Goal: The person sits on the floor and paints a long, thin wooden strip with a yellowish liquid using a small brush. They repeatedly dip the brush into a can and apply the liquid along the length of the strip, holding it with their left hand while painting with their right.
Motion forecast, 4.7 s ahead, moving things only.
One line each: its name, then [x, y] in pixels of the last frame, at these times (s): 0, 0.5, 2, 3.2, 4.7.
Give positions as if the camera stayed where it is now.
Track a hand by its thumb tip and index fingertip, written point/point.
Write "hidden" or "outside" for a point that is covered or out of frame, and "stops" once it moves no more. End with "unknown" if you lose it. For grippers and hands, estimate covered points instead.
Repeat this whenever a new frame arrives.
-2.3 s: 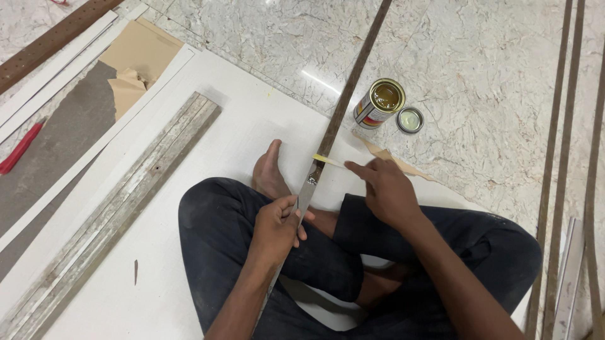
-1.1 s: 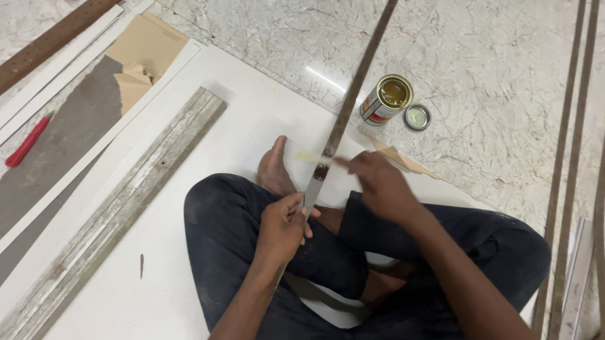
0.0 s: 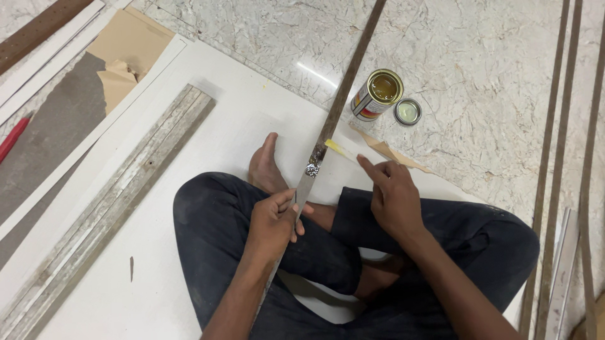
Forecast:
small flat applicator stick: [354, 159] [332, 164] [350, 151] [326, 180] [337, 165]
left hand: [298, 206]/[308, 194] [298, 205]/[309, 191] [292, 221]/[300, 210] [295, 221]/[306, 207] [301, 211]/[312, 204]
right hand: [378, 185]/[360, 157] [360, 179]/[333, 160] [379, 166]/[351, 146] [359, 191]/[328, 175] [366, 182]/[335, 162]

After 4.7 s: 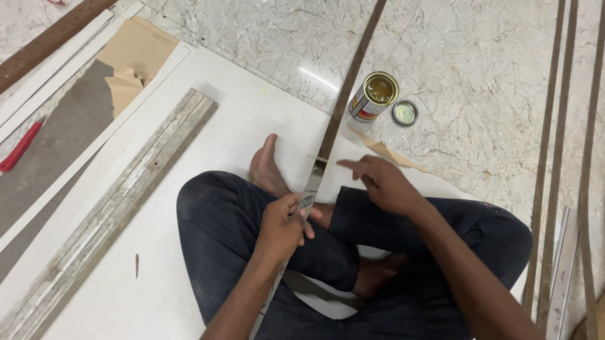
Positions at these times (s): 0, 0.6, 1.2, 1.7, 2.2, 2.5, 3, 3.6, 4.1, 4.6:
long thin brown laminate strip: [329, 138] [327, 140] [329, 141] [326, 146] [320, 149] [324, 148] [324, 148] [330, 150] [325, 153] [330, 156]
small flat applicator stick: [340, 164] [341, 189] [338, 188] [347, 192] [346, 208] [342, 207] [344, 188] [347, 191] [340, 200] [358, 208]
left hand: [305, 209]/[316, 202] [292, 230]/[300, 224] [297, 227]/[307, 218] [293, 226]/[304, 215] [292, 220]/[302, 209] [294, 224]/[306, 212] [295, 221]/[306, 210] [303, 232]/[310, 221] stops
right hand: [369, 182]/[338, 161] [369, 206]/[344, 183] [364, 202]/[336, 183] [370, 210]/[348, 187] [359, 217]/[349, 207] [347, 206]/[350, 225] [363, 207]/[346, 186] [371, 212]/[348, 187] [366, 214]/[340, 195] [377, 222]/[351, 201]

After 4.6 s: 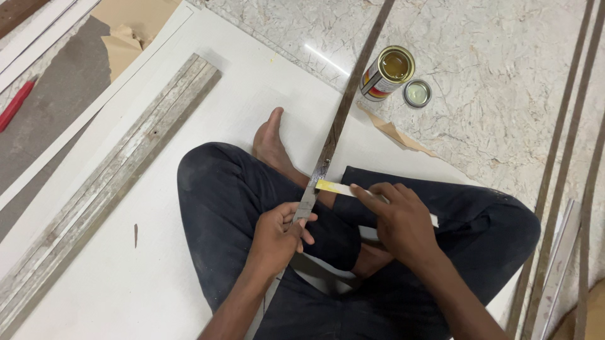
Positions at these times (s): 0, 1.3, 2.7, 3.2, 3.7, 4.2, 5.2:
small flat applicator stick: [359, 194] [348, 210] [344, 190] [350, 201] [344, 210] [354, 205] [345, 213]
left hand: [302, 219]/[310, 209] [300, 217]/[311, 208] [300, 231]/[312, 222] [299, 229]/[311, 215] [303, 227]/[315, 218] [301, 224]/[312, 212] [308, 216]/[319, 213]
right hand: [378, 208]/[352, 186] [365, 235]/[340, 203] [367, 208]/[341, 185] [372, 220]/[347, 196] [348, 208]/[352, 227] [368, 219]/[356, 198] [359, 227]/[338, 205]

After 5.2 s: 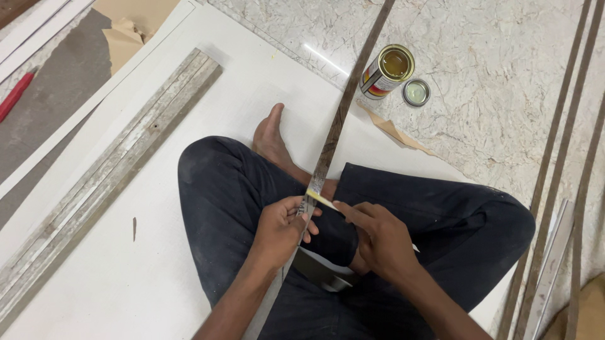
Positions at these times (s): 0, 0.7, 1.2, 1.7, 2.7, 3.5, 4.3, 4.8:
long thin brown laminate strip: [331, 140] [334, 138] [335, 137] [328, 134] [330, 137] [342, 109] [355, 58] [360, 53]
small flat applicator stick: [344, 211] [344, 192] [351, 190] [339, 200] [337, 208] [381, 180] [451, 39] [452, 61]
left hand: [307, 213]/[318, 211] [310, 210]/[321, 205] [293, 240]/[304, 238] [297, 226]/[309, 222] [299, 219]/[312, 216] [311, 176]/[321, 162] [290, 180]/[297, 174] [288, 181]/[296, 173]
right hand: [358, 225]/[337, 203] [363, 203]/[341, 183] [371, 204]/[349, 182] [358, 214]/[335, 194] [356, 221]/[328, 201] [390, 202]/[386, 188] [431, 53]/[434, 51] [443, 62]/[438, 61]

